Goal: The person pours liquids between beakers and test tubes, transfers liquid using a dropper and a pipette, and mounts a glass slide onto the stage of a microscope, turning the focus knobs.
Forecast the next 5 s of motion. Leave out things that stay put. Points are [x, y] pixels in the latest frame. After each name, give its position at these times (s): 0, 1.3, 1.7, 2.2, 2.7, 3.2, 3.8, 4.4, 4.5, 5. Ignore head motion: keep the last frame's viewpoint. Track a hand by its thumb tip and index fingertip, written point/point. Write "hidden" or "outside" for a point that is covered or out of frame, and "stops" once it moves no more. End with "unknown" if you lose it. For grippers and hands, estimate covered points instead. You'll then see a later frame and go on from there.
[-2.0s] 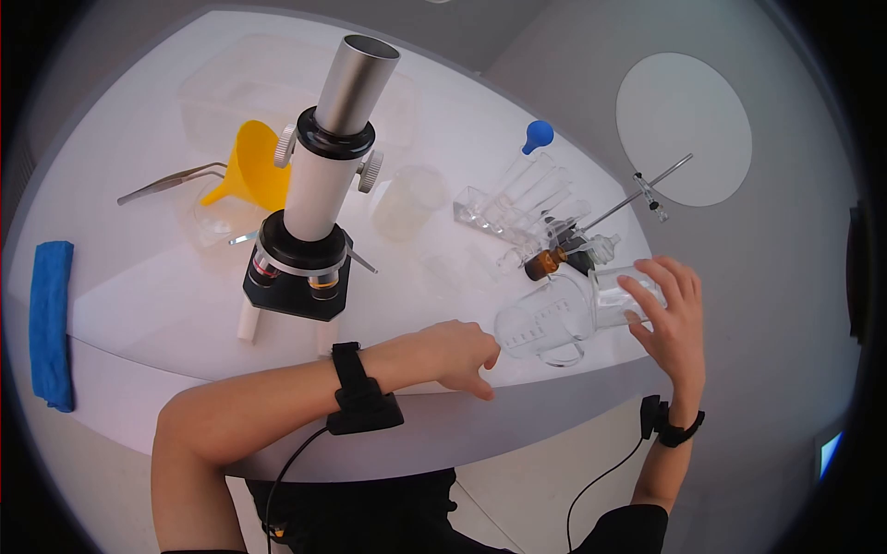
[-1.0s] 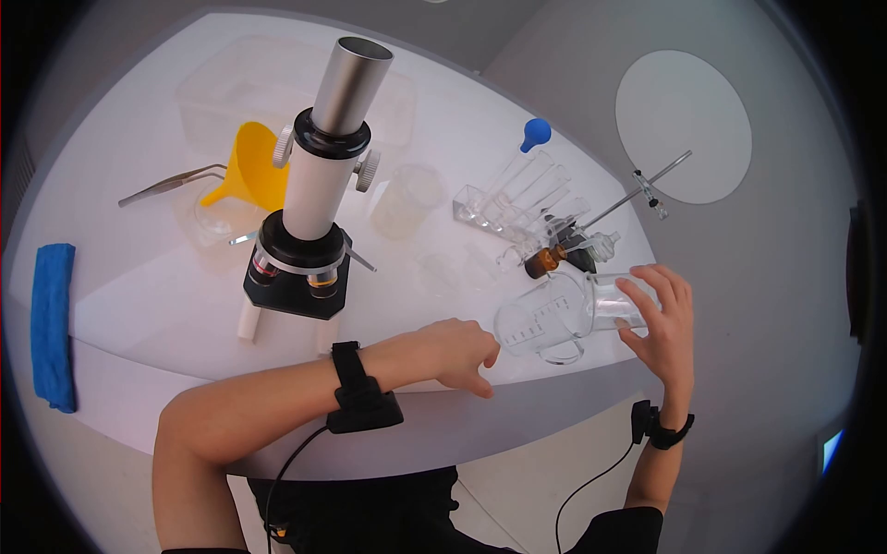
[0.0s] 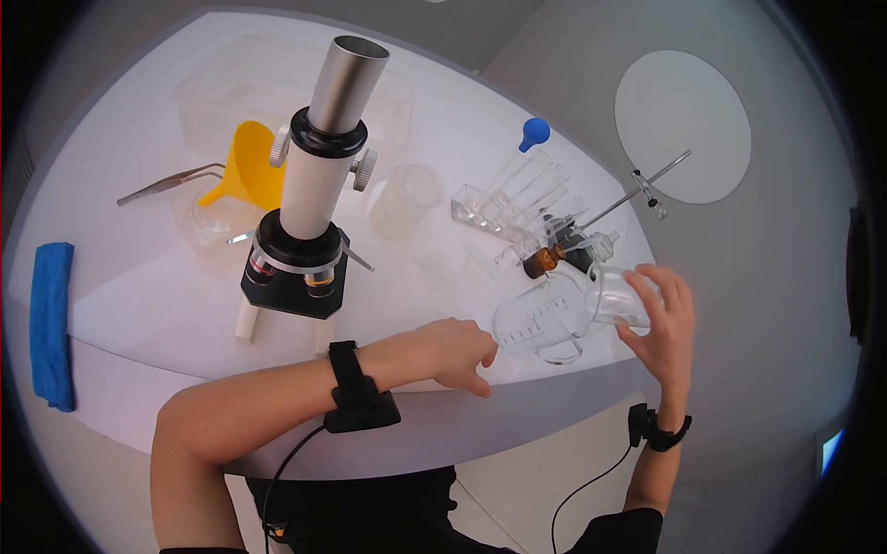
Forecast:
small glass beaker: [622, 298] [632, 295] [634, 294] [634, 285] [617, 292] [658, 252] [600, 280] [576, 270] stops
right hand: [634, 320]/[639, 274] [641, 322]/[648, 267] [647, 326]/[635, 264] [645, 320]/[628, 258] [633, 317]/[621, 256] [643, 285]/[662, 240] [595, 286]/[610, 278] [565, 273]/[589, 271] [564, 269]/[589, 267] [588, 334]/[588, 321]

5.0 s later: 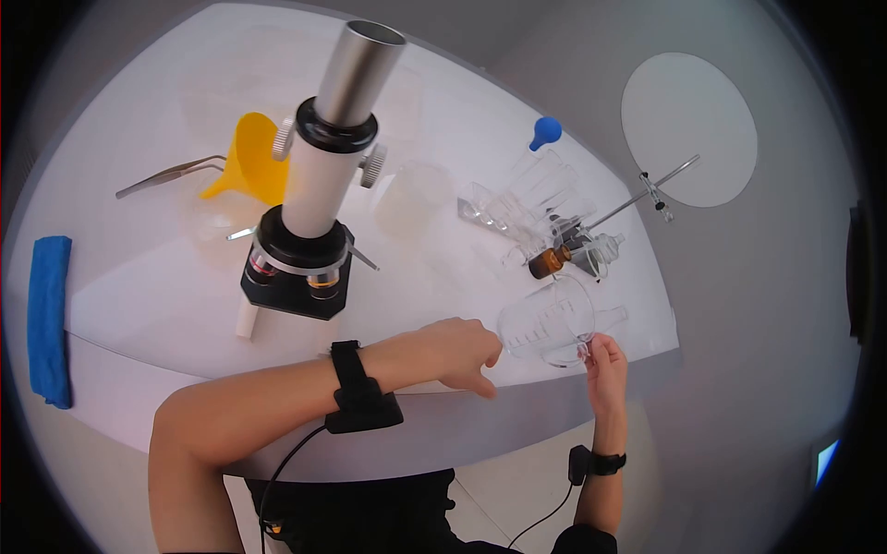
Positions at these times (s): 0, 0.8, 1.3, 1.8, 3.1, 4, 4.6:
glass measuring cup with handle: [546, 320] [558, 327] [565, 330] [558, 310] [610, 310] stops
glass stirring rod: [572, 334] [575, 347] [577, 222] [571, 207] [565, 224] stops
glass conical flask: [600, 323] [600, 323] [600, 323] [600, 323] [618, 367] [482, 322] [481, 328]
left hand: [487, 395]/[482, 366] [517, 369]/[499, 349] [526, 352]/[471, 343] [529, 337]/[481, 337] [594, 327]/[565, 304] [492, 365]/[483, 324] [477, 366]/[477, 321]
right hand: [593, 337]/[592, 324] [604, 362]/[600, 354] [622, 218]/[615, 206] [615, 196]/[612, 186] [640, 371]/[645, 355] [567, 241]/[568, 208] [536, 178]/[544, 173]

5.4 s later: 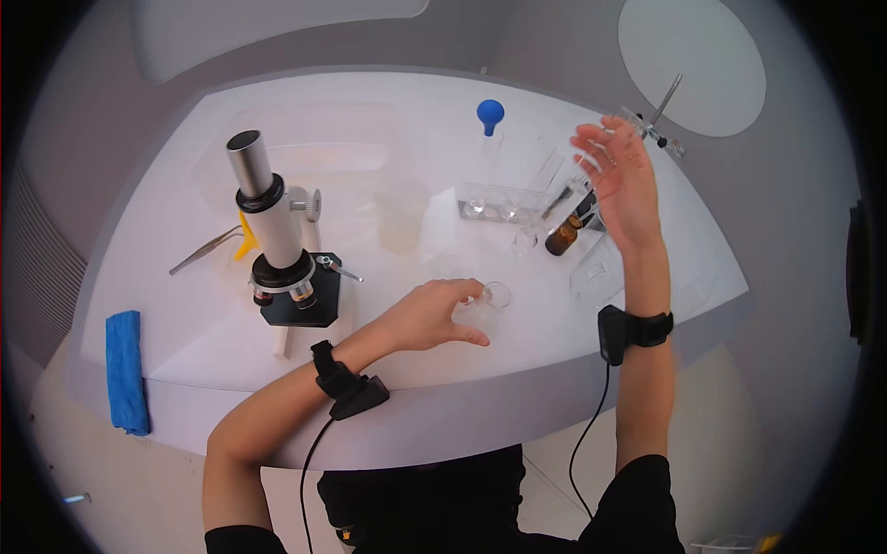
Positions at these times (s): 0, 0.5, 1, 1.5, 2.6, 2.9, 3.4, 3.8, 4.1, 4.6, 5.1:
glass conical flask: [480, 307] [474, 290] [470, 286] [477, 277] [482, 275] [486, 273] stops
large glass test tube: [596, 169] [559, 242] [557, 249] [551, 252] [549, 242] stops
left hand: [488, 348]/[483, 304] [487, 318]/[488, 279] [487, 310]/[485, 274] [486, 307]/[483, 269] [497, 290]/[492, 260] stops
right hand: [623, 128]/[602, 121] [586, 221]/[553, 199] [576, 236]/[549, 212] [574, 236]/[546, 211] [535, 263]/[543, 226] [541, 257]/[544, 226] [545, 256]/[544, 226] unknown

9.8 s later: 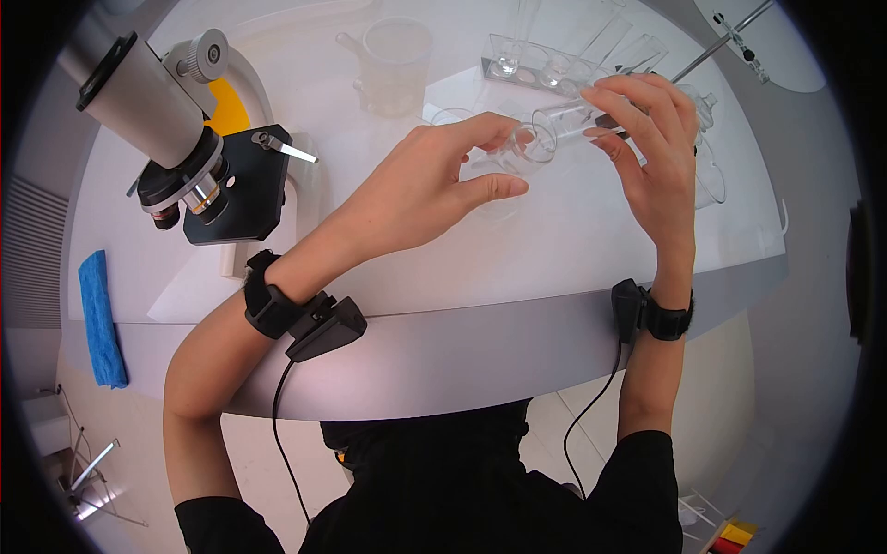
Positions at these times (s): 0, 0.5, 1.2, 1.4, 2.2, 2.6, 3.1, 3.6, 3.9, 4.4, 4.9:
glass conical flask: [506, 166] [508, 169] [484, 172] [482, 178] [486, 184] [488, 187] [496, 185] stops
large glass test tube: [604, 115] [610, 117] [628, 109] [624, 106] [638, 99] [636, 103] [645, 91] [599, 10] [565, 1] [546, 14] [543, 27]
left hand: [524, 188]/[516, 145] [527, 192]/[517, 146] [500, 192]/[497, 143] [493, 204]/[492, 155] unknown
right hand: [596, 137]/[588, 98] [600, 138]/[585, 104] [619, 132]/[566, 103] [608, 139]/[556, 113] [609, 135]/[558, 114] [612, 135]/[565, 113] [622, 103]/[632, 55] outside outside outside [536, 15]/outside

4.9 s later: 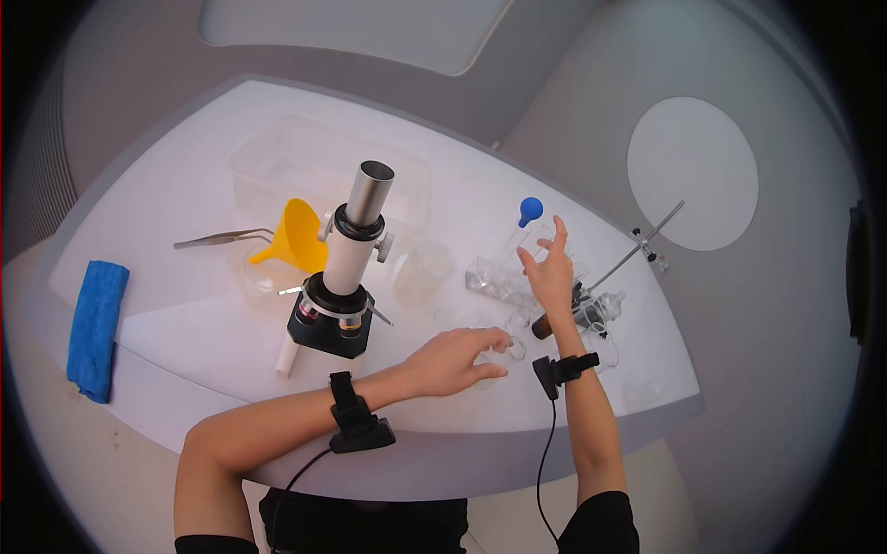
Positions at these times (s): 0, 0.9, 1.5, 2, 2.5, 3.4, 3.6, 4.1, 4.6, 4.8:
glass conical flask: [496, 360] [506, 345] [507, 324] [555, 269] [570, 249] [586, 245] stops
left hand: [506, 374]/[507, 345] [515, 355]/[514, 325] [510, 309]/[499, 300] [483, 429]/[460, 419] [470, 440]/[461, 424] stops
right hand: [526, 253]/[559, 220] [518, 364]/[494, 320] [507, 348]/[498, 316] [556, 283]/[548, 258] [574, 259]/[563, 234] [591, 256]/[581, 230] stops

